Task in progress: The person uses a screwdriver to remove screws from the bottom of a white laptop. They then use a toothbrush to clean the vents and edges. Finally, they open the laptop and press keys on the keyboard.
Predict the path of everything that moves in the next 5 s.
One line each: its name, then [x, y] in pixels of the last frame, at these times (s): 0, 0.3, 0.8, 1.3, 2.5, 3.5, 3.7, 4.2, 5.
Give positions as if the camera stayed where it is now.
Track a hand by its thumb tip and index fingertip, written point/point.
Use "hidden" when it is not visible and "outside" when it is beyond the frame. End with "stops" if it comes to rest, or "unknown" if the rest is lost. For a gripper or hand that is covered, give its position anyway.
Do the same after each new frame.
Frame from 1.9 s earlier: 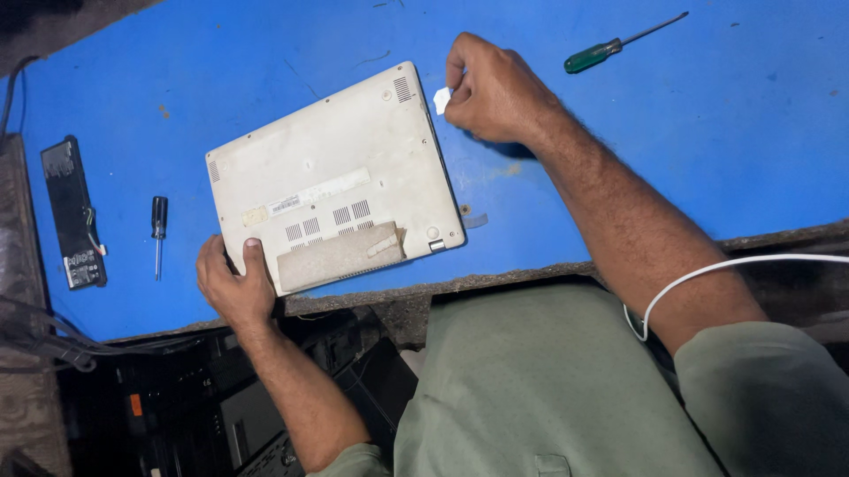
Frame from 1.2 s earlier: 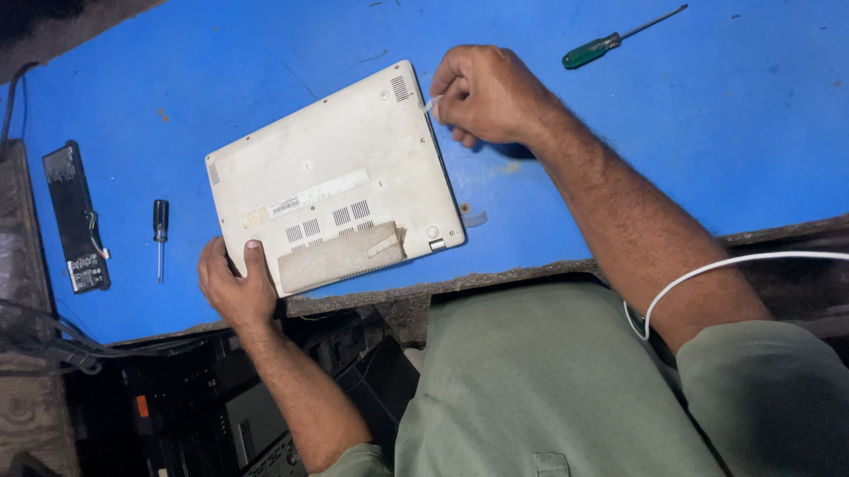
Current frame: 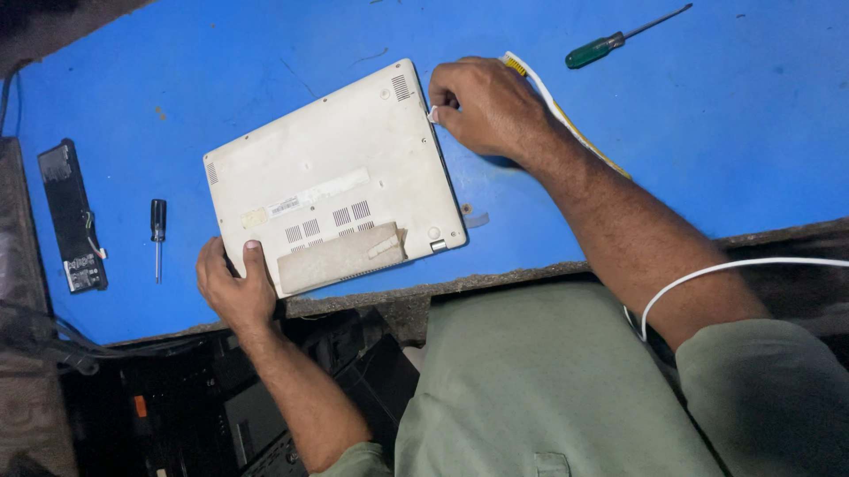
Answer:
white laptop: [334, 178] [336, 178] [336, 175] [335, 176] [337, 176] [340, 177] [340, 178] [338, 178] [221, 211]
left hand: [253, 245]/[222, 239] [254, 246]/[221, 240] [255, 243]/[224, 238] [255, 244]/[225, 240] [256, 244]/[226, 239] [258, 244]/[225, 238] [263, 244]/[230, 236] [266, 234]/[224, 223] [4, 289]/[60, 217]
right hand: [439, 118]/[439, 103] [443, 109]/[438, 102] [436, 102]/[435, 101] [428, 105]/[433, 103] [440, 128]/[438, 103] [441, 117]/[448, 104] [443, 119]/[451, 107] [433, 97]/[439, 79] [354, 144]/[346, 44]

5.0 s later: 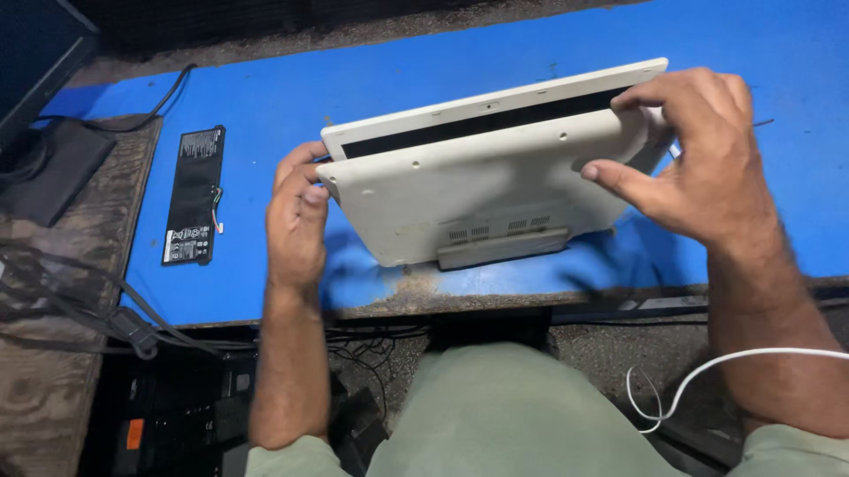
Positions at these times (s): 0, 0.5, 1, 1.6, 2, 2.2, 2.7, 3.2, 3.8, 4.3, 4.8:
white laptop: [488, 183] [482, 206] [485, 197] [498, 248] [493, 227] [503, 234] [502, 249] [509, 252] [490, 238] [514, 265] [514, 265]
black charger cable with plug: hidden hidden hidden hidden hidden hidden hidden hidden hidden [348, 442] [383, 418]
left hand: [313, 192]/[337, 164] [396, 167]/[393, 145] [406, 144]/[395, 148] [391, 103]/[372, 98] [389, 73]/[379, 62] unknown
right hand: [590, 165]/[629, 103] [517, 215]/[547, 141] [520, 201]/[554, 115] [602, 350]/[598, 341] [546, 355]/[575, 347] [558, 364]/[569, 364] [561, 398]/[572, 387] [554, 397]/[567, 378] [573, 385]/[586, 357] [587, 444]/[584, 443] [620, 415]/[605, 429]

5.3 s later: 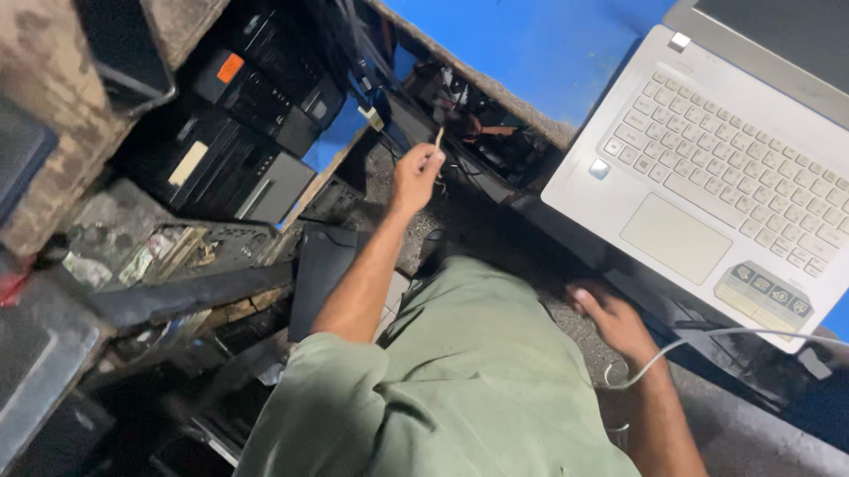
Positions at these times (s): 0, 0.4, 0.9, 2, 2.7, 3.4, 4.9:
white laptop: [736, 152] [736, 152] [736, 152] [736, 152] [736, 152] [736, 152] [728, 170]
black charger cable with plug: [436, 148] [425, 153] [434, 195] [439, 148] [461, 169] [469, 132] [547, 88]
left hand: [442, 153]/[440, 152] [416, 146]/[402, 117] [439, 140]/[459, 146] [431, 131]/[448, 139] [453, 195]/[462, 172] [443, 155]/[468, 129] [568, 50]/[553, 68]
right hand: [574, 287]/[565, 282] [467, 163]/[484, 147] [424, 222]/[423, 222] [442, 244]/[460, 255] [439, 163]/[473, 134] [484, 130]/[484, 116] [808, 248]/[820, 246]

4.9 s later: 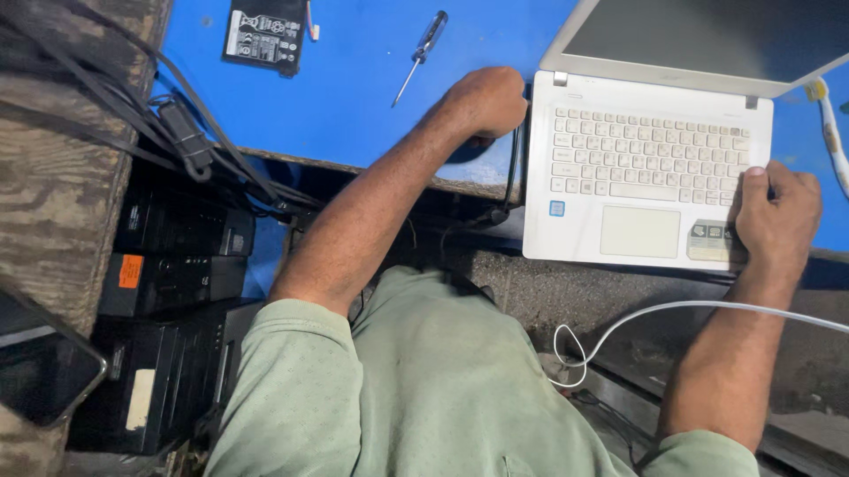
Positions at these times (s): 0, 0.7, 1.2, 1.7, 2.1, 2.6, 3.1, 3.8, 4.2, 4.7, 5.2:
white laptop: [650, 133] [646, 141] [626, 137] [620, 133] [621, 133] [623, 133] [627, 131] [614, 123] [611, 133] [632, 134] [631, 141]
black charger cable with plug: [515, 152] [520, 171] stops
left hand: [507, 108]/[499, 126] [562, 72]/[573, 33] [557, 103]/[608, 79] [539, 102]/[552, 94] [543, 100]/[554, 89] [550, 96]/[557, 83] [548, 105]/[558, 86] [499, 118]/[492, 110] [613, 165]/[650, 106] [590, 165]/[622, 105] [593, 164]/[624, 103]
right hand: [756, 181]/[759, 173] [754, 179]/[758, 165] [729, 181]/[736, 168] [716, 185]/[724, 171] [715, 185]/[724, 168] [713, 179]/[726, 167] [719, 181]/[733, 167] [714, 185]/[730, 173] [722, 184]/[729, 179] [718, 196]/[729, 189] [717, 200]/[732, 193]

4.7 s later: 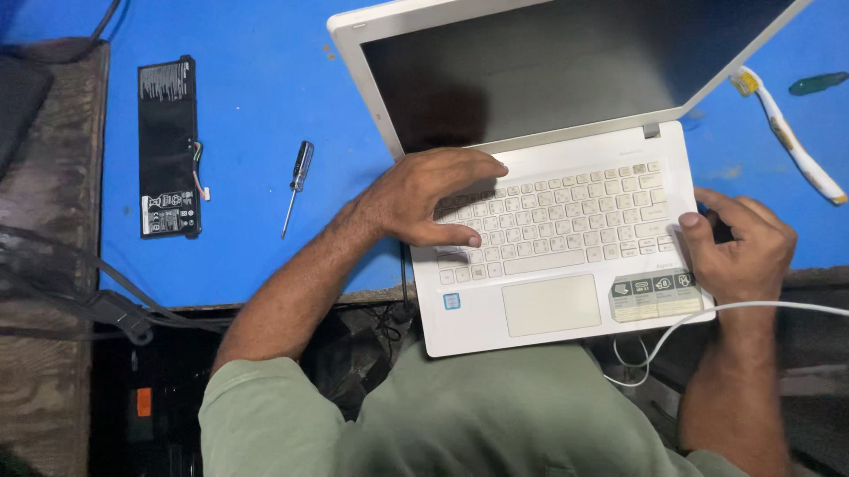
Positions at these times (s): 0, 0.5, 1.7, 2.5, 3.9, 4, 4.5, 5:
white laptop: [550, 172] [555, 181] [533, 177] [542, 178] [545, 187] [544, 181] [541, 173] [536, 176]
left hand: [484, 240]/[500, 170] [486, 238]/[500, 168] [468, 275]/[489, 162] [468, 275]/[490, 161] [469, 266]/[488, 161] [466, 266]/[486, 158] [462, 261]/[482, 155] [460, 256]/[482, 153]
right hand: [681, 211]/[700, 195] [681, 216]/[709, 198] [461, 253]/[475, 203] [449, 243]/[479, 208] [751, 218]/[765, 206] [744, 214]/[760, 203] [737, 202]/[752, 197] [737, 204]/[745, 196]

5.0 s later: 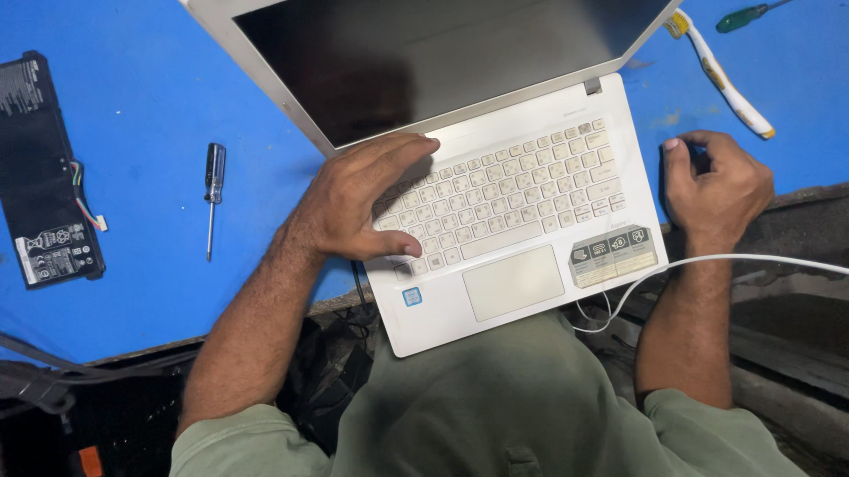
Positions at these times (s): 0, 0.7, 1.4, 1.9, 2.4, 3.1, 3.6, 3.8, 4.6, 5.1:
white laptop: [491, 159] [498, 160] [505, 155] [446, 164] [433, 174] [429, 193] [453, 193] [464, 185] [531, 167] [540, 158]
left hand: [425, 258]/[430, 143] [421, 247]/[427, 152] [400, 235]/[380, 146] [336, 232]/[285, 214] [364, 228]/[300, 242] [343, 225]/[302, 241] [365, 244]/[326, 244] [356, 256]/[316, 244] [434, 190]/[336, 128] [439, 185]/[339, 129]
right hand: [680, 155]/[687, 147] [667, 141]/[681, 138] [666, 152]/[678, 148] [742, 210]/[749, 192] [767, 264]/[758, 242] [764, 273]/[756, 250] [741, 262]/[734, 236] [735, 238]/[734, 216] [718, 187]/[720, 173] [551, 342]/[533, 288]

